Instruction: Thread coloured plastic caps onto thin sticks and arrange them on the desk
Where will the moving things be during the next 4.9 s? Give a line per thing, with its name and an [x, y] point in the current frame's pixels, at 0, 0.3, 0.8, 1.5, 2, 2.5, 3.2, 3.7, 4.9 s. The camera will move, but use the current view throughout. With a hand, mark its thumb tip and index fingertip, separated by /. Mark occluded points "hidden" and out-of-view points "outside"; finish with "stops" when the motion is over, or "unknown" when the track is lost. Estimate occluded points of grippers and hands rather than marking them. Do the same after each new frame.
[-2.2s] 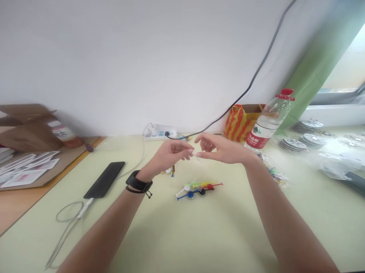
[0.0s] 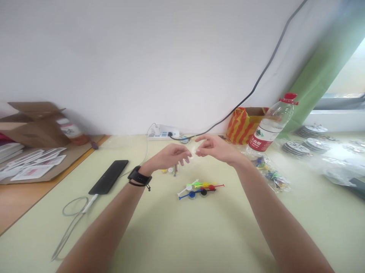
small clear plastic bag: [192, 152] [191, 155] [189, 150] [186, 144] [174, 139] [171, 140] [173, 139] stops
left hand: [192, 154]/[191, 160] [194, 152]/[197, 159] [197, 156]/[204, 155] [196, 157]/[198, 137] [163, 135]/[175, 128] [167, 133]/[173, 128] [171, 134]/[169, 135] [177, 136]/[168, 148] [164, 137]/[175, 134]
right hand: [196, 152]/[195, 145] [194, 155]/[192, 158] [197, 171]/[187, 166] [205, 136]/[188, 148] [205, 137]/[190, 149] [206, 137]/[192, 148] unknown

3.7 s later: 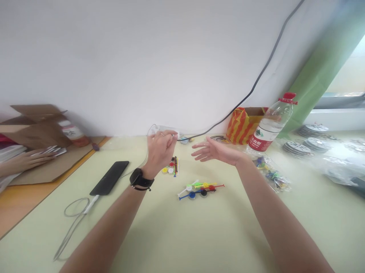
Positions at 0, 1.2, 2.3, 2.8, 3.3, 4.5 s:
small clear plastic bag: [173, 140] [174, 142] [187, 149] [184, 155] [185, 156] [186, 158]
white plastic spinner arrow: [189, 187] [189, 187] [189, 187] [184, 187] [196, 153] [177, 165]
left hand: [176, 137]/[168, 149] [163, 138]/[175, 135] [184, 163]/[182, 145] [177, 162]/[179, 149] [179, 163]/[181, 153] [183, 159]/[191, 154]

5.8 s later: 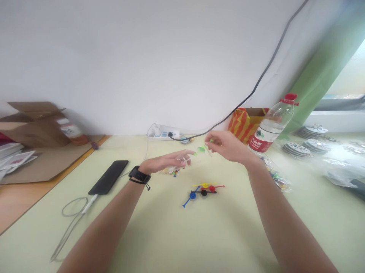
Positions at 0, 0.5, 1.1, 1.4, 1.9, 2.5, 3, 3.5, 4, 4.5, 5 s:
small clear plastic bag: [194, 155] [194, 154] [194, 154] [195, 155] [193, 158] [187, 160] [182, 144] [185, 142] [190, 148] [195, 151] [194, 153]
white plastic spinner arrow: [184, 162] [184, 162] [184, 163] [183, 164] [182, 165] [181, 166] [177, 156] hidden hidden hidden hidden
green plastic spinner arrow: [201, 149] [195, 153] [190, 160] [189, 161] [190, 163] [187, 163] [180, 150] [174, 145] [183, 154] [186, 157] [186, 158]
blue plastic spinner arrow: [192, 196] [192, 196] [192, 196] [192, 196] [192, 196] [192, 196] [192, 196] [184, 199] [198, 140] [208, 146] [208, 142]
left hand: [188, 164]/[197, 154] [188, 163]/[198, 155] [189, 164]/[200, 154] [188, 161]/[200, 154] [190, 163]/[201, 156] [189, 150]/[197, 162] [182, 145]/[184, 150] [184, 148]/[183, 148] [190, 161]/[188, 156] [193, 164]/[189, 160] [192, 165]/[188, 162]
right hand: [207, 145]/[207, 148] [206, 145]/[203, 144] [202, 147]/[202, 147] [207, 136]/[204, 154] [203, 150]/[203, 161] [208, 150]/[203, 153] [210, 175]/[207, 177] [188, 201]/[186, 202] [204, 137]/[199, 137] [211, 142]/[209, 141] [214, 136]/[212, 136]

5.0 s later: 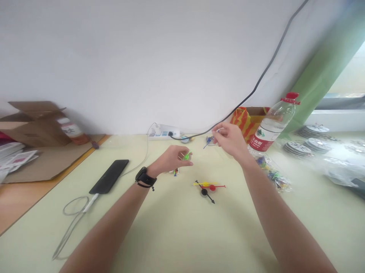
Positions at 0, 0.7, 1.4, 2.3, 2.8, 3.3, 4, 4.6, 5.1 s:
small clear plastic bag: [195, 152] [195, 151] [192, 153] [193, 154] [195, 154] [196, 155] [197, 155] [198, 153] [200, 144]
green plastic spinner arrow: [186, 157] [186, 154] [184, 152] [184, 154] [187, 154] [188, 156] [190, 156] [191, 155] [192, 151]
blue plastic spinner arrow: [209, 141] [210, 148] [194, 159] [195, 162] [200, 164] [201, 165] [201, 163] [202, 162] [211, 154]
yellow plastic spinner arrow: [205, 185] [205, 185] [205, 185] [208, 152] [215, 136] [209, 140] [207, 145] [205, 151] [204, 148]
black plastic spinner arrow: [204, 192] [204, 192] [204, 192] [207, 158] [208, 137] [203, 144] [200, 148] [196, 154] [196, 147]
left hand: [193, 164]/[189, 161] [193, 160]/[189, 157] [191, 158]/[184, 155] [191, 160]/[186, 158] [194, 162]/[190, 158] [195, 164]/[192, 159] [196, 163]/[191, 159] [197, 162]/[190, 159] [203, 155]/[202, 151]
right hand: [214, 135]/[213, 135] [215, 143]/[212, 140] [213, 176]/[212, 173] [212, 148]/[211, 146] [216, 130]/[219, 129] [211, 135]/[210, 136] [205, 138]/[207, 139] [206, 138]/[208, 138] [215, 127]/[213, 128]

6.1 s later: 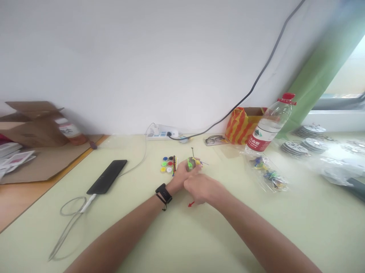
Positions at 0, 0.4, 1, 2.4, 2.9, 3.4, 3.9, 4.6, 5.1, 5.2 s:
small clear plastic bag: [195, 162] [196, 164] [198, 168] [199, 168] [200, 160] [201, 163] [197, 165] [199, 167] [200, 169] [201, 169]
green plastic spinner arrow: [190, 165] [192, 167] [194, 170] [195, 169] [195, 161] [196, 163] [192, 169] [194, 169] [196, 169] [197, 169]
blue plastic spinner arrow: hidden hidden [206, 174] [207, 175] [207, 165] [207, 171] [204, 172] [206, 173] [208, 174] [209, 175]
yellow plastic spinner arrow: [197, 162] [198, 165] [199, 168] [200, 169] [200, 162] [201, 166] [199, 168] [201, 170] [204, 170] [205, 172]
black plastic spinner arrow: [193, 159] [196, 161] [199, 166] hidden [200, 157] [200, 159] [200, 166] [198, 165] [201, 166] [202, 168]
red plastic spinner arrow: [194, 200] [197, 166] [203, 141] [202, 162] [204, 153] [201, 157] [201, 162] [203, 166] [207, 162] [206, 156]
left hand: [202, 168]/[200, 162] [203, 175]/[202, 175] [207, 175]/[206, 168] [207, 174]/[208, 165] [202, 168]/[201, 155] [204, 171]/[201, 155] [206, 173]/[204, 167] [207, 176]/[204, 169] [206, 175]/[207, 168] [206, 175]/[207, 164]
right hand: [201, 203]/[197, 198] [195, 172]/[194, 172] [200, 141]/[203, 143] [204, 151]/[209, 156] [205, 149]/[205, 153] [206, 149]/[205, 153] [202, 148]/[203, 151] [208, 158]/[211, 161] [209, 153]/[210, 156] [209, 147]/[210, 152]

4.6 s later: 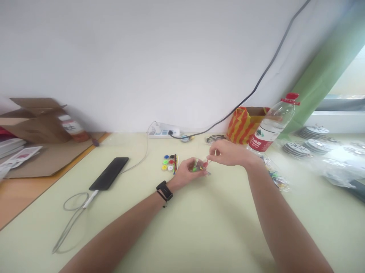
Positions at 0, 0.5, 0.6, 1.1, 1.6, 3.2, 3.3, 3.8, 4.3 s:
black plastic spinner arrow: [200, 164] [202, 165] [203, 166] [206, 168] [205, 168] [203, 165] [204, 165] [206, 161] [209, 152]
red plastic spinner arrow: [205, 165] [209, 160] [208, 154] [206, 155] [211, 156] hidden [210, 164] stops
left hand: [208, 174]/[206, 168] [208, 173]/[208, 167] [208, 173]/[208, 163] [206, 176]/[208, 160] [207, 177]/[207, 161] [208, 174]/[206, 163] [208, 174]/[206, 163] [209, 174]/[209, 164] [210, 175]/[212, 166]
right hand: [209, 156]/[213, 160] [211, 151]/[211, 155] [211, 145]/[212, 150] [215, 148]/[214, 153] [219, 152]/[219, 155] unknown

